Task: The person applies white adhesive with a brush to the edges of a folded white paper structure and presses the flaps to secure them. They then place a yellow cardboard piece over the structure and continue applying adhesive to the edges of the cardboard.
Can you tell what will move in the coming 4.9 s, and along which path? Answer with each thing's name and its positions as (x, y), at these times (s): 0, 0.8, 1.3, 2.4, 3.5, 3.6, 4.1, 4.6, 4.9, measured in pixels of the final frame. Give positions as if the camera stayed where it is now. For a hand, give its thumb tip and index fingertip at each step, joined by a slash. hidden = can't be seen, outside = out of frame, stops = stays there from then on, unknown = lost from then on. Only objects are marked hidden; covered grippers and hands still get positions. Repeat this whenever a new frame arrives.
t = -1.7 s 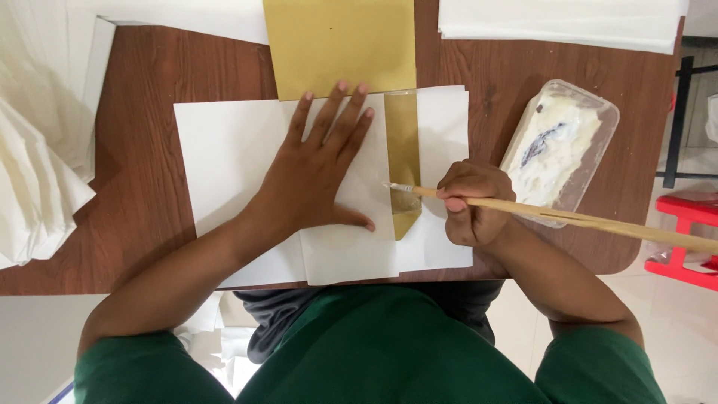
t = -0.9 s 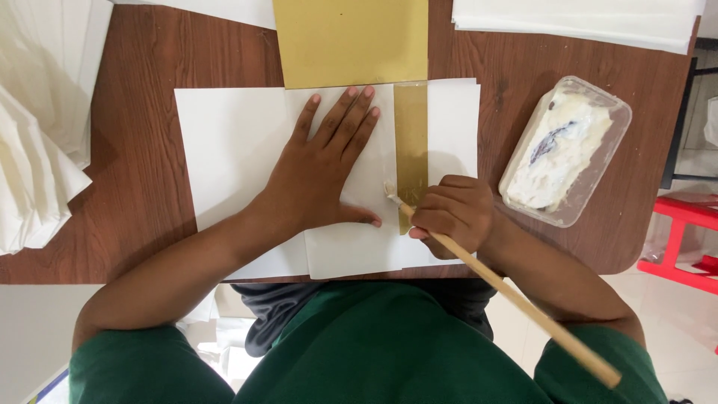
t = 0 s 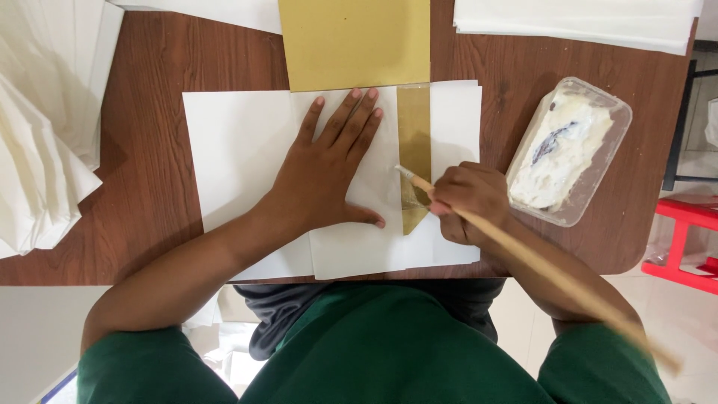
long wooden-handled brush: (533, 264) (532, 218) (532, 212) (522, 110) (499, 171) (486, 167) (426, 146) (497, 125) (545, 292)
right hand: (427, 204)/(431, 204) (427, 194)/(424, 194) (429, 196)/(427, 196) (431, 163)/(430, 171) (416, 210)/(418, 212) (413, 212)/(412, 214) (400, 214)/(402, 218) (421, 183)/(420, 187) (430, 235)/(444, 235)

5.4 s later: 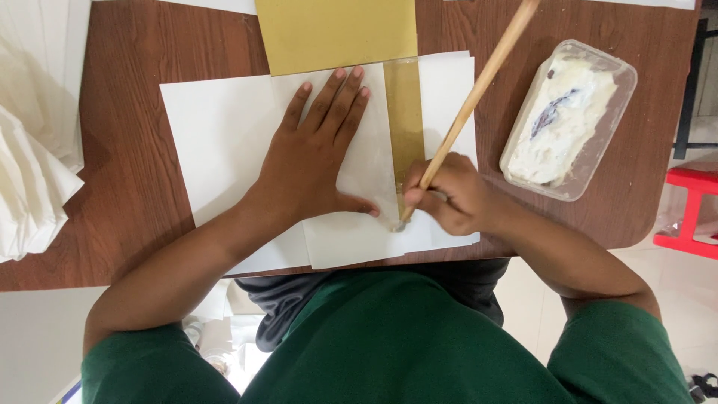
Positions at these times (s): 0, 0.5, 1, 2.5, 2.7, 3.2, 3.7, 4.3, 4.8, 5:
long wooden-handled brush: (466, 111) (526, 169) (504, 179) (417, 117) (437, 113) (502, 323) (458, 336) (506, 341) (504, 303) (517, 237)
right hand: (410, 192)/(406, 202) (411, 183)/(408, 183) (405, 198)/(410, 205) (392, 188)/(395, 198) (398, 182)/(401, 188) (445, 282)/(444, 269) (426, 297)/(422, 276) (432, 294)/(425, 276) (427, 269)/(420, 257) (431, 249)/(427, 242)

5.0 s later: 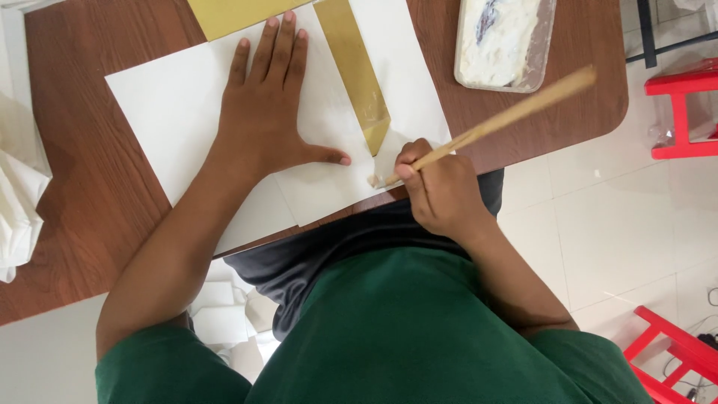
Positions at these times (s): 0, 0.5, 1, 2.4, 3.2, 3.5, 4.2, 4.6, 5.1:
long wooden-handled brush: (482, 130) (450, 119) (379, 85) (495, 231) (511, 158) (521, 161) (510, 174) (485, 155) (627, 71)
left hand: (351, 165)/(300, 31) (351, 166)/(299, 32) (351, 165)/(299, 31) (351, 165)/(300, 31) (350, 167)/(299, 33) (339, 158)/(299, 33) (339, 159)/(299, 30) (340, 159)/(298, 31) (332, 87)/(303, 21)
right hand: (403, 166)/(402, 168) (384, 157)/(384, 161) (366, 126)/(374, 140) (399, 205)/(408, 199) (412, 158)/(431, 182) (438, 143)/(436, 142) (421, 185)/(419, 188) (399, 175)/(405, 180) (629, 55)/(609, 70)

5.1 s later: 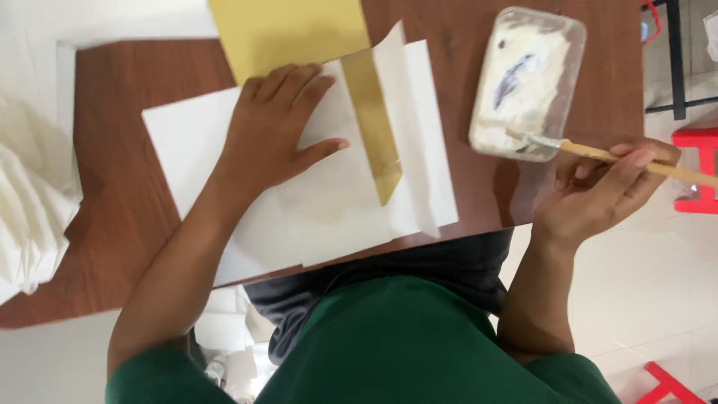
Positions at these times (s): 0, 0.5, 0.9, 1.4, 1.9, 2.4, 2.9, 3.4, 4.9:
long wooden-handled brush: (639, 164) (685, 123) (679, 150) (698, 146) (683, 124) outside (696, 110) (544, 50) (470, 107)
left hand: (349, 141)/(329, 79) (422, 200)/(428, 141) (487, 190)/(494, 142) (480, 194)/(487, 144) (474, 196)/(484, 146) (475, 194)/(485, 147) (491, 191)/(492, 145) (325, 142)/(316, 117) (339, 127)/(308, 63)
right hand: (642, 151)/(622, 158) (593, 94)/(579, 102) (570, 107)/(556, 116) (591, 120)/(573, 133) (574, 101)/(561, 117) (630, 105)/(602, 116) (690, 106)/(648, 120) (511, 70)/(497, 75) (370, 82)/(371, 81)

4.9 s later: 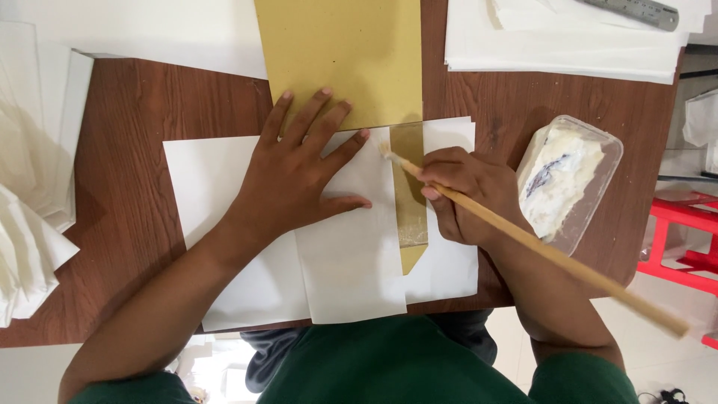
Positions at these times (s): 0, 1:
long wooden-handled brush: (530, 241) (559, 193)
right hand: (430, 183)/(427, 176) (449, 182)/(439, 173)

